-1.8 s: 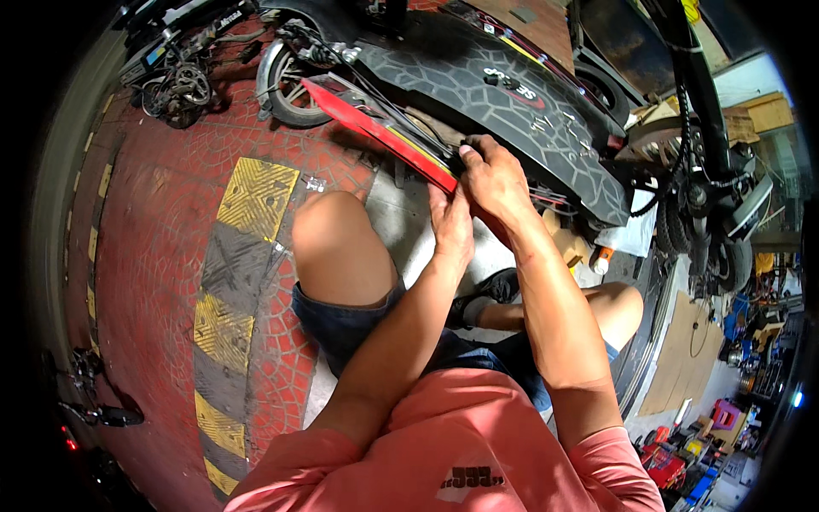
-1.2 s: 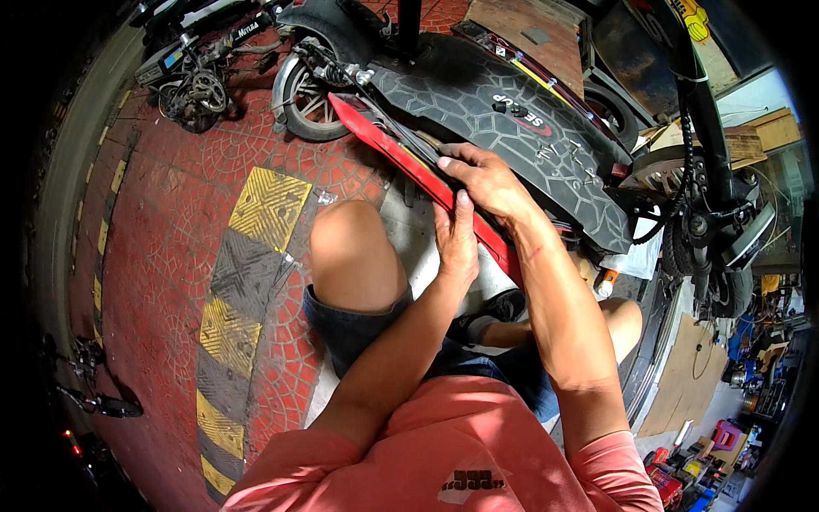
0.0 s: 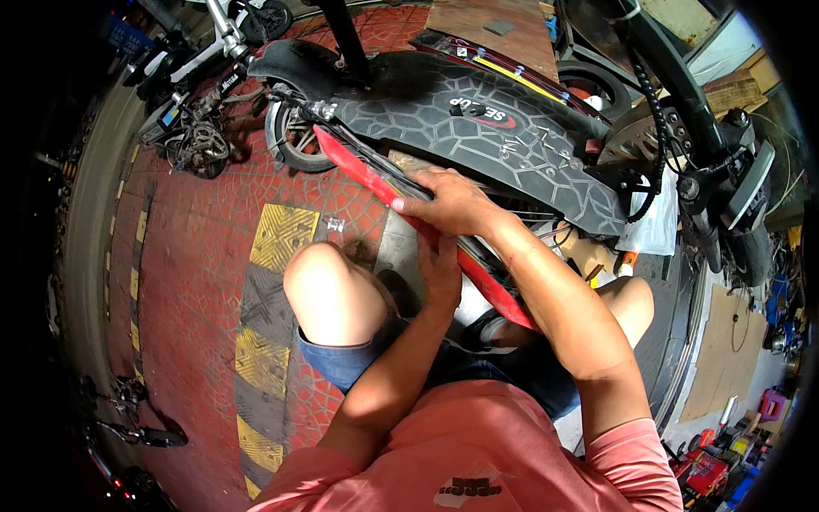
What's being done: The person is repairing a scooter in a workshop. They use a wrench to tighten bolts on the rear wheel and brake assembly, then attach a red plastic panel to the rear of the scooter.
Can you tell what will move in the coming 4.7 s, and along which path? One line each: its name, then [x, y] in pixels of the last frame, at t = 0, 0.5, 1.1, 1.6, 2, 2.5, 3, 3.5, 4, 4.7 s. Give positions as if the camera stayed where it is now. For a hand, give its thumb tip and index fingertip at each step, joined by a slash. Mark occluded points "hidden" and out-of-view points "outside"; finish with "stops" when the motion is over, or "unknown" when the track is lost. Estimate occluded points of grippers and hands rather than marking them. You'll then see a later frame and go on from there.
long red plastic scooter panel: [415, 218] [410, 203] [412, 211] [349, 153] [418, 216] [428, 212] [427, 203] [411, 196] [413, 193] [438, 193]
left hand: [450, 227]/[434, 206] [460, 227]/[439, 206] [465, 227]/[439, 205] [444, 246]/[457, 236] [459, 224]/[432, 203] [445, 211]/[437, 206] [453, 206]/[443, 196] [452, 211]/[435, 198] [452, 209]/[447, 199] [454, 196]/[462, 193]
right hand: [398, 207]/[413, 175] [402, 216]/[402, 171] [381, 193]/[382, 162] [362, 172]/[371, 148] [378, 190]/[393, 167] [457, 221]/[467, 203] [439, 182]/[449, 197] [421, 183]/[429, 183] [439, 198]/[447, 199] [477, 246]/[487, 209]

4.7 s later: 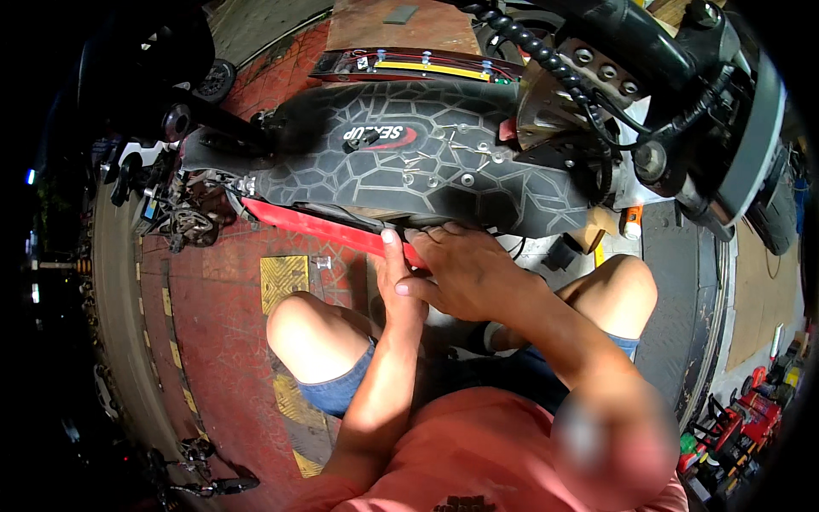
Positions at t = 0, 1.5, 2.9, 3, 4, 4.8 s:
long red plastic scooter panel: [361, 239] [399, 234] [396, 225] [396, 226] [399, 220] [393, 205]
left hand: [378, 236]/[397, 222] [351, 219]/[395, 210] [364, 212]/[399, 202] [364, 211]/[399, 201] [365, 200]/[407, 197] [377, 196]/[425, 197]
right hand: [408, 286]/[417, 238] [536, 231]/[523, 230] [585, 186]/[589, 200] [586, 185]/[590, 199] [522, 246]/[592, 199] [544, 222]/[583, 191]

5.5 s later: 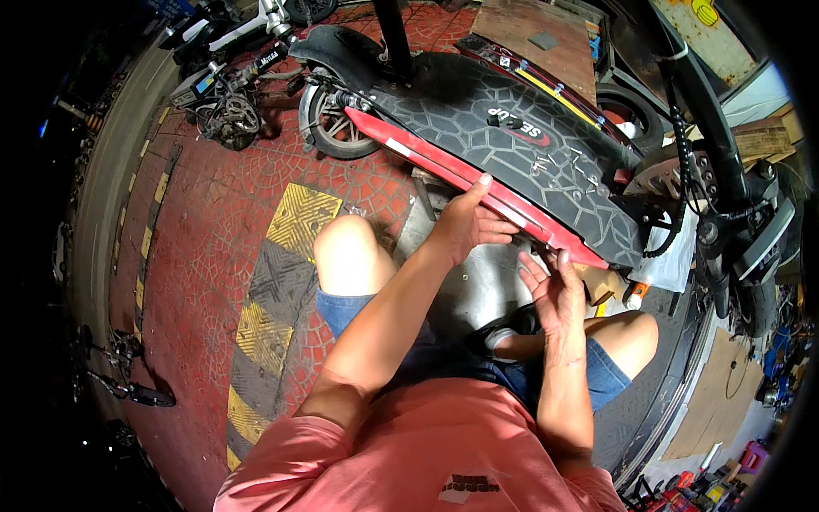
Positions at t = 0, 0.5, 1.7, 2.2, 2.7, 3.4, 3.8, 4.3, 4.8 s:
left hand: [484, 175]/[509, 194] [367, 112]/[372, 145] [354, 104]/[356, 107] [353, 105]/[359, 109] [356, 104]/[367, 114] [351, 108]/[360, 114] [352, 110]/[361, 115] [359, 103]/[371, 106] [353, 104]/[378, 103]
right hand: [566, 251]/[552, 237] [563, 242]/[553, 229] [568, 243]/[553, 236] [568, 242]/[553, 238] [566, 251]/[559, 242] [571, 255]/[562, 243] [573, 251]/[561, 244] [584, 246]/[568, 243] [592, 247]/[573, 244]

